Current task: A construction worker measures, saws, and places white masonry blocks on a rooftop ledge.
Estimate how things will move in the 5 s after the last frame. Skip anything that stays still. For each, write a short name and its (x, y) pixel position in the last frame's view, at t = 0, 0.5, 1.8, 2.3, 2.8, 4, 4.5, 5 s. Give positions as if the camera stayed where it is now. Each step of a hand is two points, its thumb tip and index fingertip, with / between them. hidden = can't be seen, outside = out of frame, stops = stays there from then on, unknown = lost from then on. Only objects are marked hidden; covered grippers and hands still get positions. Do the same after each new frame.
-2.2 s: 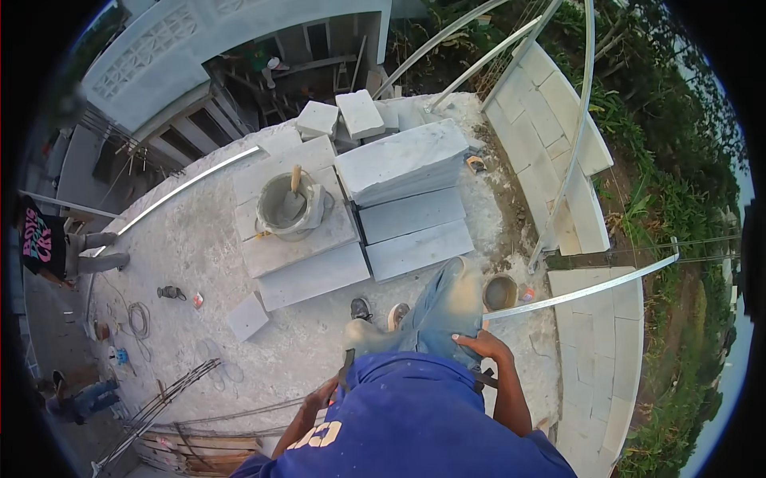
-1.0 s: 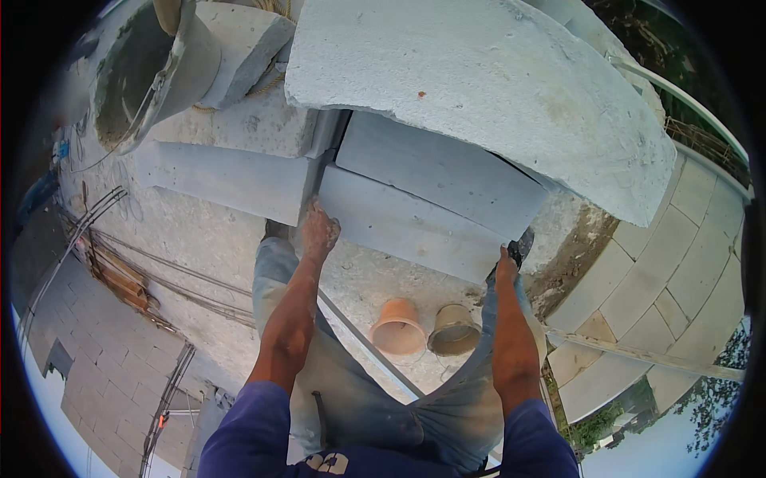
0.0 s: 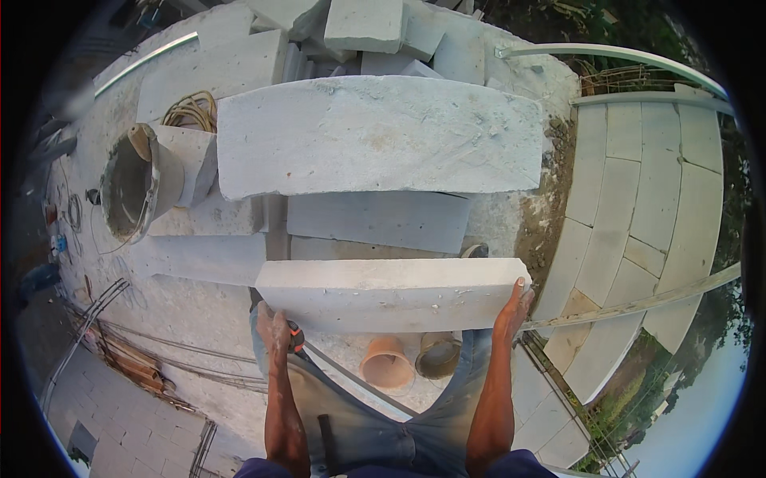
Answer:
long white masonry block: (393, 295) (406, 145) (422, 144) stops
orange tape measure: (293, 339) (260, 236) (183, 180) (184, 175) (187, 173) (195, 192) (219, 256) (229, 369)
left hand: (281, 313)/(275, 304) (249, 190)/(247, 181) (243, 140)/(238, 151) (243, 136)/(248, 139) (239, 130)/(246, 133) (229, 151)/(239, 152) (253, 216)/(261, 211) (269, 338)/(255, 342)
right hand: (520, 280)/(530, 289) (570, 89)/(580, 114) (555, 95)/(556, 96) (567, 106)/(567, 96) (570, 110)/(574, 105) (565, 123)/(567, 117) (566, 186)/(566, 179) (408, 273)/(411, 266)

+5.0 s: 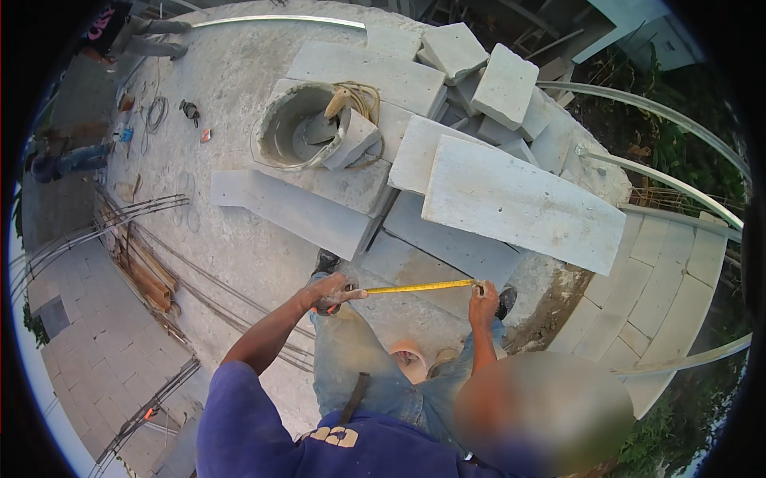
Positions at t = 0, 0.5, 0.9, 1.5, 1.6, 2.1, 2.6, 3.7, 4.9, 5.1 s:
long white masonry block: (523, 203) (523, 203) (523, 203) (543, 210) (542, 216) (552, 226) (537, 216) stops
orange tape measure: (329, 302) (389, 177) (415, 160) hidden hidden hidden hidden (432, 162) stops
hand saw with orange handle: hidden hidden (601, 260) (601, 260) (601, 260) (545, 217) (578, 253) (648, 240) (657, 243) (647, 280)
left hand: (366, 293)/(345, 294) (378, 134)/(380, 149) (412, 110)/(399, 113) (487, 134)/(456, 107) (543, 180)/(527, 141) (575, 234)/(570, 194) (567, 237)/(566, 202) unknown
right hand: (476, 287)/(479, 284) (447, 296)/(452, 291) (519, 310)/(517, 311) (599, 268)/(581, 254) (587, 273)/(571, 261) (535, 253)/(542, 251) (565, 284)/(564, 284) (621, 278)/(619, 276) (624, 283)/(622, 292) (614, 329)/(613, 327)

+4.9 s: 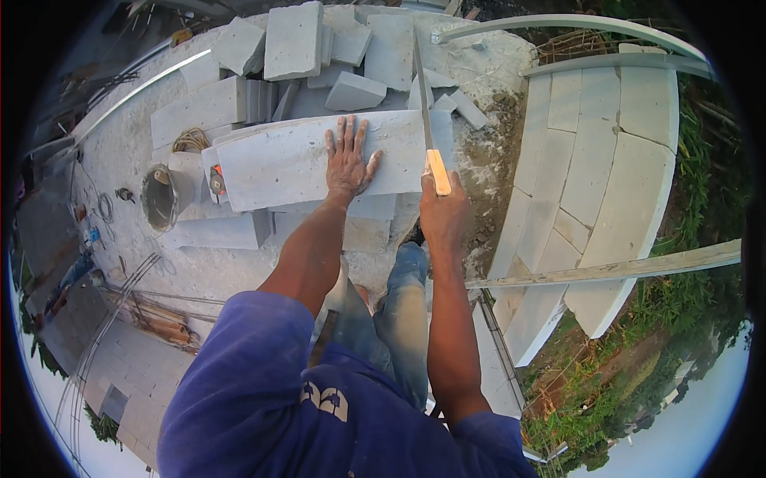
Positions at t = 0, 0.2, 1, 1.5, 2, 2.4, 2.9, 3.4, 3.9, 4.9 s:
hand saw with orange handle: (427, 125) (416, 188) (426, 131) (418, 117) (433, 216) (410, 146) (410, 102) (407, 106) (417, 104) (425, 109)
left hand: (377, 152)/(362, 121) (367, 151)/(350, 121) (374, 154)/(357, 124) (366, 156)/(347, 126) (373, 153)/(354, 123) (370, 154)/(351, 124) (369, 150)/(350, 120) (341, 143)/(330, 118) (280, 139)/(264, 131) (291, 142)/(274, 133)
right hand: (429, 191)/(437, 200) (423, 255)/(431, 250) (428, 192)/(436, 200) (408, 165)/(418, 167) (429, 292)/(438, 288) (422, 209)/(433, 208) (413, 136)/(424, 143) (407, 148)/(422, 139) (418, 156)/(433, 153) (427, 180)/(441, 180)

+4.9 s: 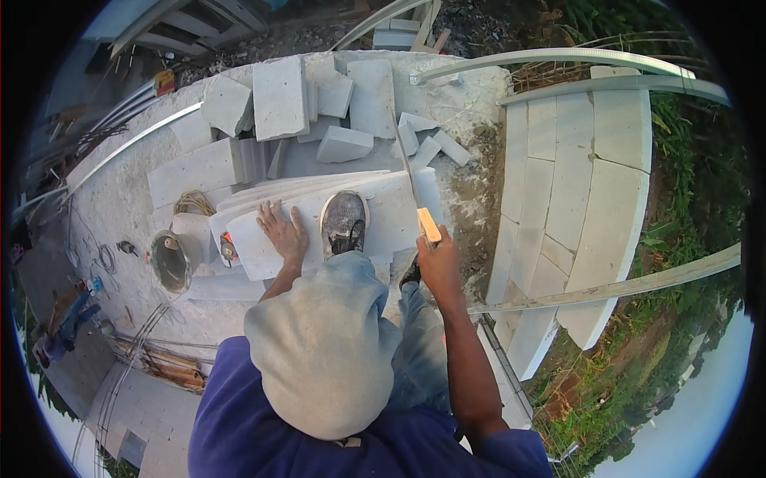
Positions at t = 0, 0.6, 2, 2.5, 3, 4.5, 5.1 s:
hand saw with orange handle: (414, 189) (410, 171) (419, 231) (426, 257) (435, 274) (433, 289) (430, 288)
right hand: (421, 244)/(432, 241) (414, 222)/(433, 213) (442, 288)/(451, 277) (444, 311)/(453, 298) (449, 329)/(459, 316) (441, 352)/(449, 333) (443, 345)/(447, 329)

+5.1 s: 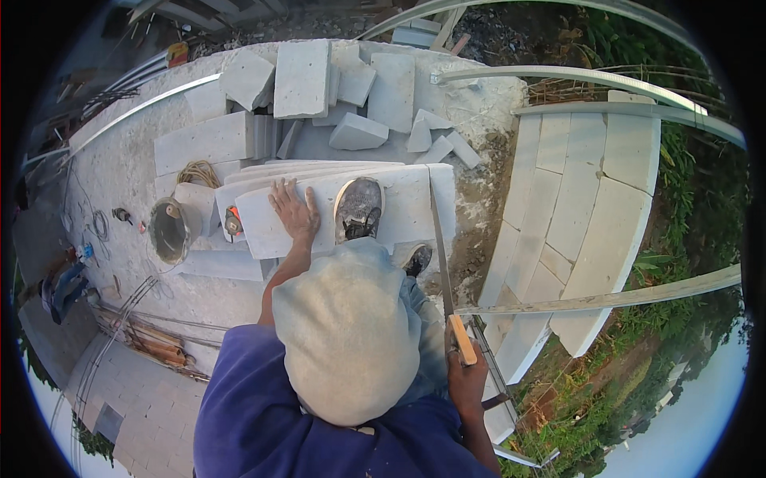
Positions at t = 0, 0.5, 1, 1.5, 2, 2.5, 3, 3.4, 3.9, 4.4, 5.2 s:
hand saw with orange handle: (445, 281) (447, 286) (449, 286) (449, 290) (446, 280) (446, 282) (446, 272) (443, 219) (446, 216) (442, 223) (473, 269)
right hand: (452, 338)/(457, 324) (454, 342)/(461, 326) (450, 333)/(459, 317) (452, 333)/(460, 319) (451, 329)/(458, 315) (452, 345)/(461, 328) (451, 330)/(458, 315) (438, 249)/(449, 242) (440, 240)/(450, 234) (440, 247)/(449, 240) (469, 290)/(475, 282)

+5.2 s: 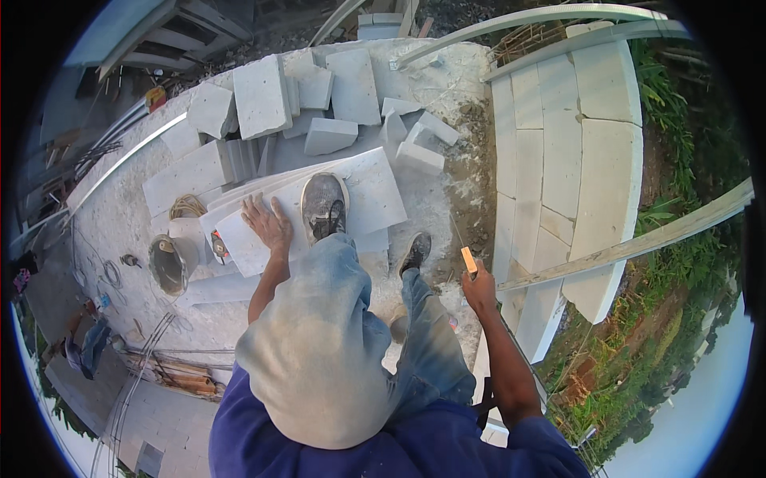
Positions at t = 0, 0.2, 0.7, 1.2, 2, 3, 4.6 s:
long white masonry block: (315, 210) (315, 210) (315, 210) (315, 210) (298, 244) (274, 214) hidden
hand saw with orange handle: (463, 245) (471, 214) (458, 257) (453, 262) hidden hidden hidden
left hand: (275, 191)/(258, 185) (279, 211)/(260, 204) (361, 381)/(359, 379) (366, 393)/(369, 391) (320, 276)/(324, 270) (287, 250)/(307, 233) (356, 398)/(363, 391)
right hand: (466, 269)/(472, 259) (474, 266)/(481, 247) (465, 258)/(469, 250) (405, 176)/(409, 170) (396, 242)/(396, 239) (322, 213)/(316, 169) (210, 310)/(187, 302)

